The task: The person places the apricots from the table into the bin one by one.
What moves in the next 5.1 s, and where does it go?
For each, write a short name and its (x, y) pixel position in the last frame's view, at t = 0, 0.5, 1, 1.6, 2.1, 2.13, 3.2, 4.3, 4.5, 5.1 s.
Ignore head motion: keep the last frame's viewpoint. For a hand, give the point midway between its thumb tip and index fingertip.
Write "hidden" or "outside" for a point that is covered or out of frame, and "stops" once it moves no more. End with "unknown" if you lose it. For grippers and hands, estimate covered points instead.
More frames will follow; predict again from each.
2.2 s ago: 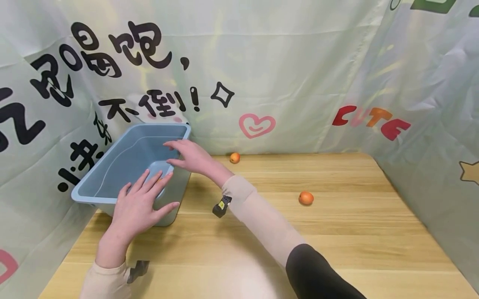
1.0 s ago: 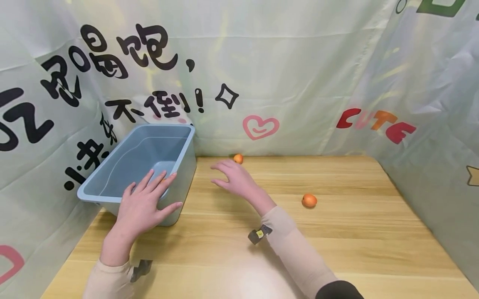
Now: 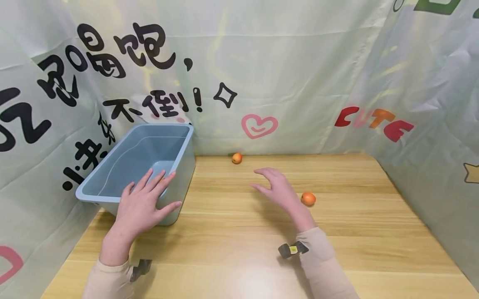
orange apricot: (308, 199) hidden hidden (309, 198) (306, 195) (306, 195) (277, 192) (244, 188) (239, 184) (223, 173)
right hand: (257, 179) (285, 181) (301, 185) (308, 195) (306, 194) (306, 194) (277, 193) (244, 189) (239, 185) (223, 174)

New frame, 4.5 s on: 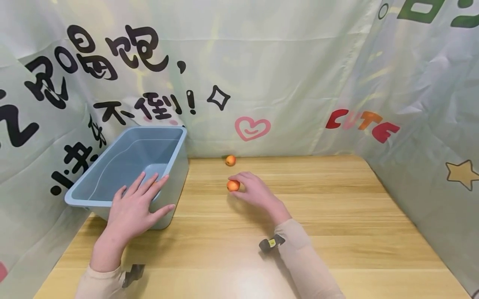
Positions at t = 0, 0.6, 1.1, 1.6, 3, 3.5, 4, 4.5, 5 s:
orange apricot: (234, 185) (217, 175) (205, 170) (192, 162) (165, 154) hidden hidden hidden hidden
right hand: (233, 187) (217, 176) (204, 172) (191, 164) (163, 156) (166, 154) (179, 156) (198, 159) (216, 160)

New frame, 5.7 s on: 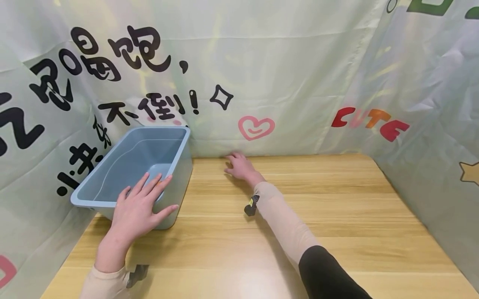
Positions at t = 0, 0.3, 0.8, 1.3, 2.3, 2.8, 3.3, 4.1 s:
orange apricot: (233, 165) (232, 166) (229, 165) (220, 162) (193, 144) (175, 147) (166, 152) hidden
right hand: (228, 163) (233, 164) (228, 165) (220, 161) (190, 142) (172, 146) (162, 151) (168, 154)

